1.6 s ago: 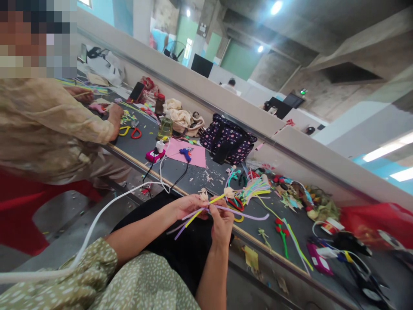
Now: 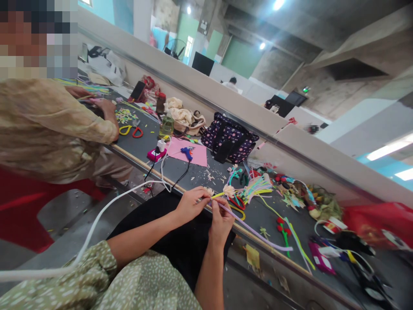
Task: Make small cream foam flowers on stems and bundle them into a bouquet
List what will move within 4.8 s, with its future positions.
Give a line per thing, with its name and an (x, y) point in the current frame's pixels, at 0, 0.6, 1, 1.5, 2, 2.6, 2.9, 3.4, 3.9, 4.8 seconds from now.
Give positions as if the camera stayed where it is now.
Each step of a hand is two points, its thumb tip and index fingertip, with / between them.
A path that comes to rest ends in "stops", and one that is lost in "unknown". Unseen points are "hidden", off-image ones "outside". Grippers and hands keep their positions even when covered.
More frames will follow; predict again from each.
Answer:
bunch of cream foam flowers on purple and yellow pipe-cleaner stems: (212, 198) (213, 210) (215, 204) (212, 198) (212, 200) (209, 201) (211, 205) stops
left hand: (210, 200)/(212, 201) (212, 209)/(211, 211) (213, 206)/(214, 203) (211, 202)/(207, 206) (213, 206)/(211, 204) (210, 206)/(208, 204) (208, 209)/(208, 208) (211, 206)/(212, 205) (208, 207)/(208, 203) (216, 208)/(213, 205)
right hand: (215, 201)/(215, 202) (215, 210)/(216, 210) (218, 204)/(219, 206) (218, 203)/(217, 201) (218, 205)/(217, 205) (218, 205)/(217, 206) stops

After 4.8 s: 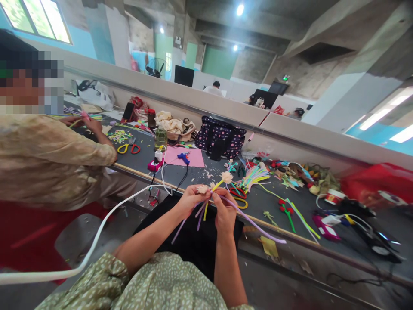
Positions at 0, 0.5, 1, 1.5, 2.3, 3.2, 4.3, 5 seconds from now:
left hand: (212, 195)/(210, 194) (206, 201)/(207, 199) (204, 203)/(210, 204) (203, 190)/(200, 190) (205, 193)/(206, 195) (207, 197)/(208, 197) (208, 200)/(207, 198) (206, 193)/(207, 189)
right hand: (214, 195)/(216, 196) (212, 198)/(211, 198) (209, 201)/(210, 201) (216, 193)/(218, 193) (213, 195)/(214, 195) (213, 195)/(213, 198) (212, 198)/(214, 199) (221, 188)/(222, 190)

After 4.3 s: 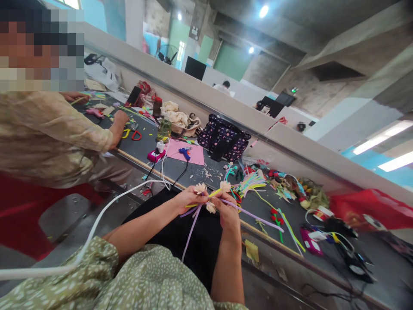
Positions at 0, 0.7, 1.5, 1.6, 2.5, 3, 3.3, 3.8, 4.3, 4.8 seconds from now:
bunch of cream foam flowers on purple and yellow pipe-cleaner stems: (209, 196) (215, 189) (213, 190) (212, 190) (211, 190) (209, 192) (208, 190) (209, 192) (208, 187) (209, 188)
left hand: (208, 200)/(207, 198) (206, 193)/(208, 189) (206, 193)/(212, 189) (207, 194)/(212, 190) (205, 193)/(210, 191) (206, 196)/(205, 196) (203, 193)/(204, 194) (205, 194)/(208, 196) (209, 192)/(207, 193) (202, 189)/(206, 187)
right hand: (213, 198)/(213, 200) (222, 190)/(222, 191) (217, 193)/(216, 196) (217, 194)/(216, 196) (213, 196)/(213, 195) (212, 198)/(210, 199) (214, 198)/(211, 196) (210, 196)/(210, 194) (210, 196)/(213, 193) (214, 192)/(212, 190)

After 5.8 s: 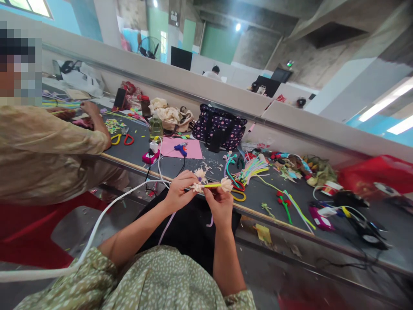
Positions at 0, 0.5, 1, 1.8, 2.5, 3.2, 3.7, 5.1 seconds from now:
bunch of cream foam flowers on purple and yellow pipe-cleaner stems: (204, 184) (201, 189) (207, 188) (204, 190) (208, 188) (208, 193) stops
left hand: (200, 189)/(202, 189) (204, 190)/(203, 193) (206, 193)/(207, 190) (206, 193)/(204, 192) (199, 182)/(196, 182) (204, 193)/(204, 193) (206, 196)/(205, 200) (204, 192)/(206, 195)
right hand: (206, 189)/(205, 189) (208, 191)/(209, 193) (212, 187)/(212, 189) (210, 191)/(209, 193) (213, 188)/(213, 191) (208, 193)/(207, 194) (212, 197)/(211, 198) (211, 197)/(210, 195)

